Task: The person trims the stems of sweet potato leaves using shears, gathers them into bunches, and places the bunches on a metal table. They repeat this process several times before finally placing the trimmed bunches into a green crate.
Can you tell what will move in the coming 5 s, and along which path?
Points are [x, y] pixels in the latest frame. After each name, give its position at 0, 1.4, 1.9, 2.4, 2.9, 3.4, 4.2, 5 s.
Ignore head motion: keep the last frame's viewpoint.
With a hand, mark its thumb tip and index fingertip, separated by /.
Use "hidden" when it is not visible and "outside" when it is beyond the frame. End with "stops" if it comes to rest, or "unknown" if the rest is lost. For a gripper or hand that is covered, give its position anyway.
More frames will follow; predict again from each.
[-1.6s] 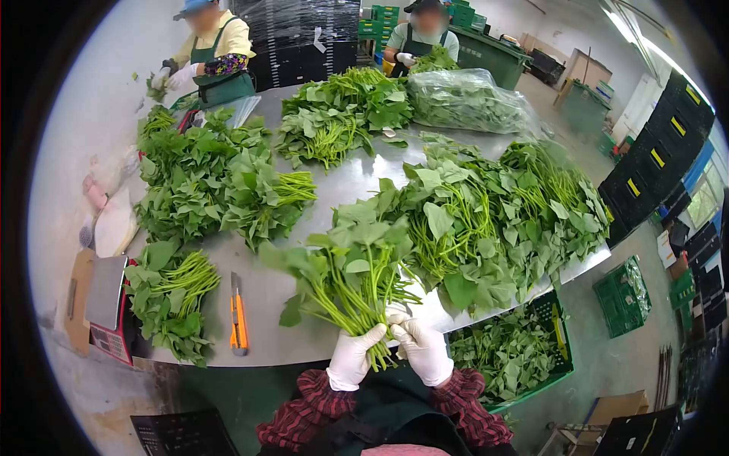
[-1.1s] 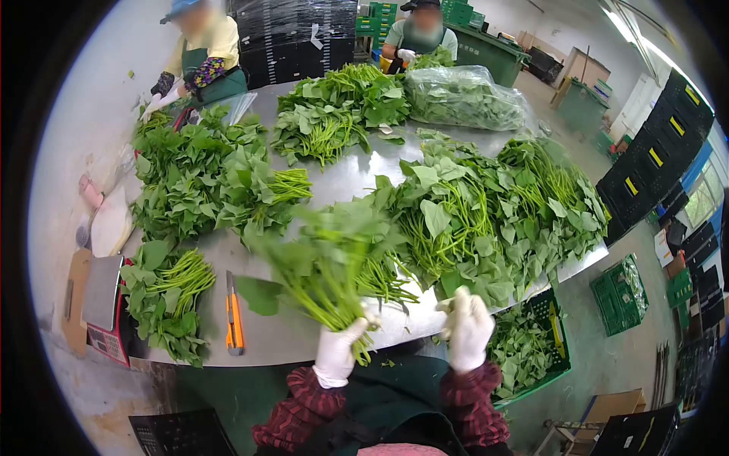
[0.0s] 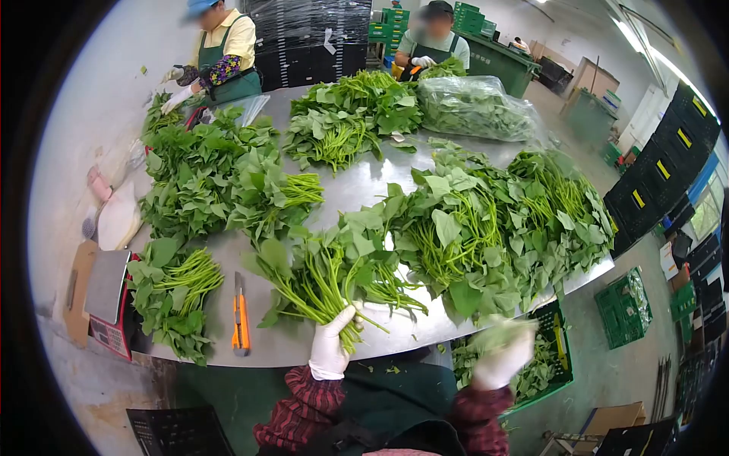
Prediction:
large bunch of sweet potato leaves: [310, 279] [307, 281] [285, 281] [301, 280] [327, 289] [334, 282] [303, 283] [339, 292]
left hand: [351, 311]/[349, 303] [350, 318]/[349, 306] [324, 314]/[321, 299] [348, 315]/[343, 300] [375, 330]/[369, 316] [364, 329]/[363, 313] [350, 319]/[344, 300] [393, 328]/[386, 315]
right hand: [516, 324]/[505, 321] [548, 326]/[525, 348] [386, 297]/[404, 297] [415, 288]/[409, 306] [384, 336]/[385, 336] [472, 322]/[468, 330] [407, 293]/[415, 294] [433, 326]/[428, 329]

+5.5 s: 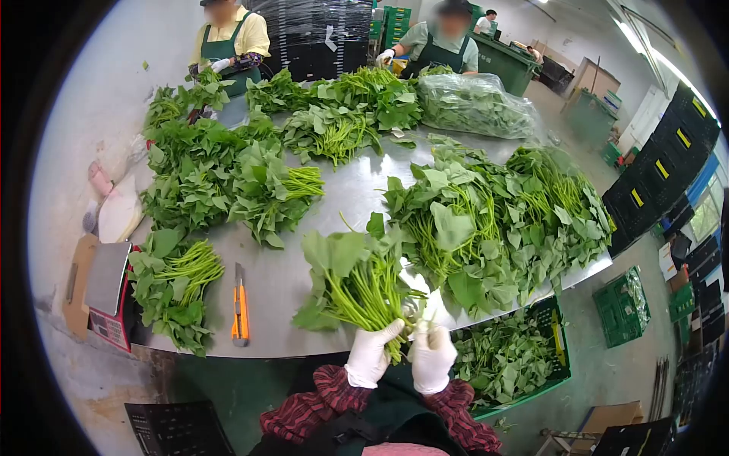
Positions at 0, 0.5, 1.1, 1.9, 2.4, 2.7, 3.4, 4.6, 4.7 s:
large bunch of sweet potato leaves: [359, 285] [337, 269] [372, 277] [345, 289] [353, 289] [358, 290] [266, 370] [287, 373] [333, 374]
orange utility knife: [239, 308] [239, 308] [239, 308] [239, 308] [239, 308] [239, 308] [239, 308] [353, 300] [403, 342]
left hand: [400, 322]/[396, 306] [379, 319]/[382, 310] [405, 343]/[404, 320] [345, 316]/[341, 300] [385, 331]/[393, 316] [393, 339]/[401, 322] [330, 375]/[351, 352] [293, 335]/[293, 325] [352, 332]/[353, 324]
right hand: [424, 321]/[421, 325] [518, 315]/[526, 320] [409, 330]/[412, 344] [421, 347]/[425, 340] [364, 354]/[382, 321] [377, 342]/[384, 312] [343, 375]/[343, 355] [337, 308]/[343, 286] [390, 334]/[399, 319]

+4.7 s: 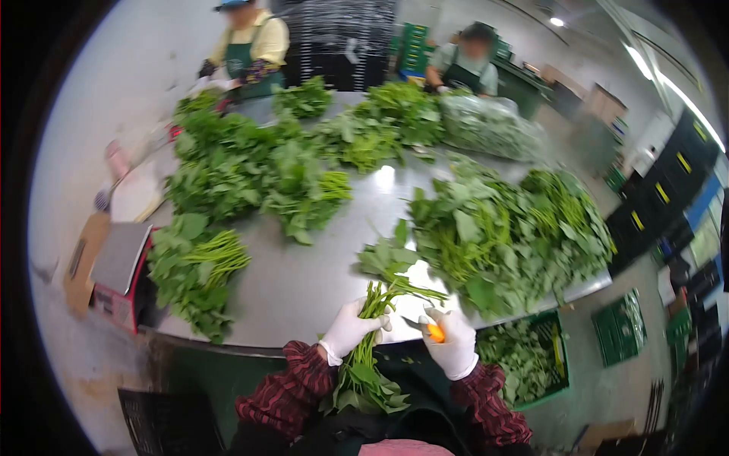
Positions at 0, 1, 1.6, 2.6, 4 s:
large bunch of sweet potato leaves: [364, 359] [456, 374] [459, 373] [462, 361] [310, 108]
orange utility knife: [432, 331] [501, 346] [489, 350] [499, 363] [502, 331]
left hand: [386, 320]/[387, 313] [479, 348]/[481, 337] [486, 349]/[483, 347] [480, 340]/[483, 329] [348, 124]/[379, 110]
right hand: [422, 322]/[430, 308] [494, 336]/[499, 336] [487, 347]/[492, 344] [490, 362]/[492, 366] [496, 318]/[493, 322]

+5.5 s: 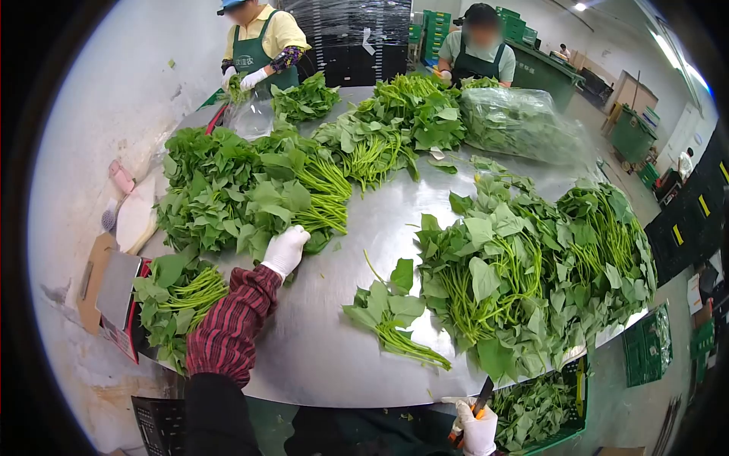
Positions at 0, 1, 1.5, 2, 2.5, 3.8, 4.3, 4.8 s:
orange utility knife: [473, 410] [425, 420] [316, 397] [240, 350] stops
small bunch of sweet potato leaves: [390, 319] [390, 319] [390, 319] [423, 333] [378, 366] [418, 352] [411, 362] [369, 321]
left hand: [302, 244]/[306, 244] [401, 343]/[410, 325] [310, 383]/[319, 376] [339, 387]/[345, 381] [396, 391]/[415, 389] [417, 411]/[420, 400] [403, 397]/[417, 398] [384, 360]/[399, 365]
right hand: [459, 404]/[455, 404] [406, 428]/[419, 420] [367, 402]/[381, 386] [406, 375]/[406, 366] [491, 401]/[491, 394] [419, 390]/[436, 404] [425, 413]/[422, 410] [586, 414]/[562, 420]

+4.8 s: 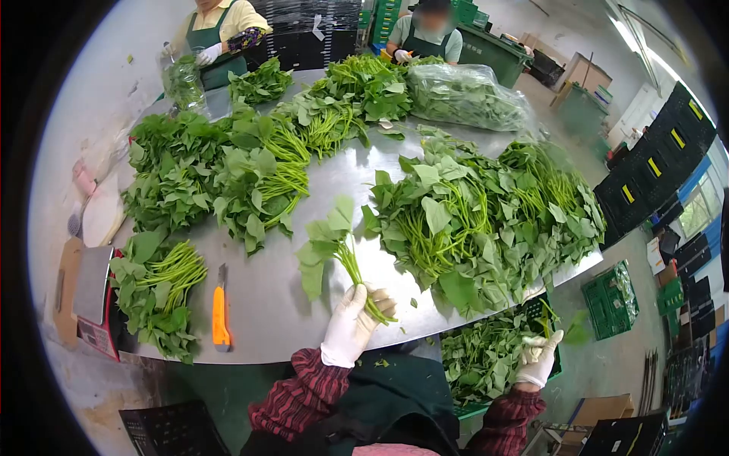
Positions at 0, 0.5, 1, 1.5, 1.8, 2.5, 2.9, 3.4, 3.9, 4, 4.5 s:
small bunch of sweet potato leaves: [339, 256] [364, 284] [332, 259] [334, 244] [336, 254] [315, 261] [339, 274] [361, 278] [307, 270] [321, 268] [372, 273]
left hand: [359, 288]/[373, 290] [363, 309]/[377, 313] [374, 304]/[382, 302] [361, 277]/[369, 275] [347, 285]/[359, 285] [343, 302]/[349, 296] [367, 316]/[367, 305] [377, 324]/[379, 308] [343, 298]/[352, 297] [354, 304]/[361, 301] [400, 339]/[401, 334]
right hand: [557, 332]/[536, 341] [471, 253]/[462, 269] [463, 239]/[467, 255] [438, 291]/[426, 293] [507, 293]/[483, 292] [432, 291]/[447, 282] [363, 325]/[367, 306] [383, 327]/[387, 327] [538, 321]/[525, 326] [544, 320]/[533, 323] [401, 315]/[401, 299]

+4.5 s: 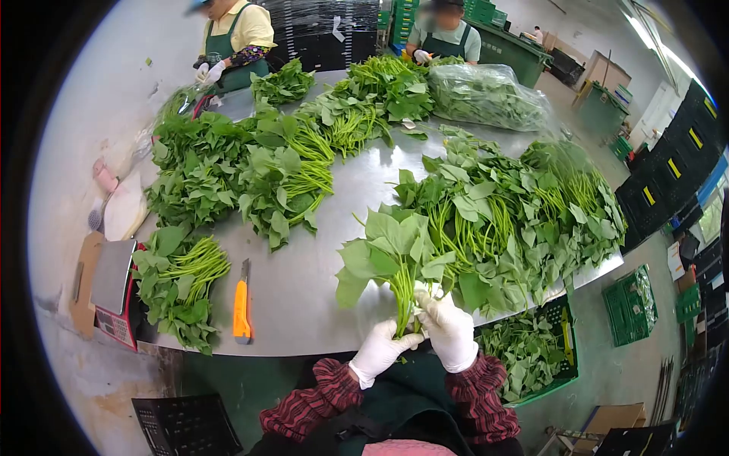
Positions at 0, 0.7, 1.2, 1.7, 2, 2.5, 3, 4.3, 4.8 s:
small bunch of sweet potato leaves: [393, 264] [343, 276] [355, 284] [333, 278] [328, 275] [333, 290] [374, 297] [377, 289] [377, 281]
left hand: [419, 335]/[421, 331] [374, 307]/[381, 313] [400, 315]/[400, 315] [372, 307]/[371, 308] [362, 296]/[367, 290] [378, 306]/[378, 298] [397, 314]/[404, 308] [401, 319]/[401, 303] [389, 313]/[393, 301]
right hand: [421, 311]/[422, 295] [440, 288]/[443, 294] [408, 326]/[411, 323] [564, 306]/[548, 312] [472, 293]/[474, 297] [407, 299]/[413, 287] [420, 335]/[418, 335] [403, 354]/[403, 357] [409, 333]/[415, 334]

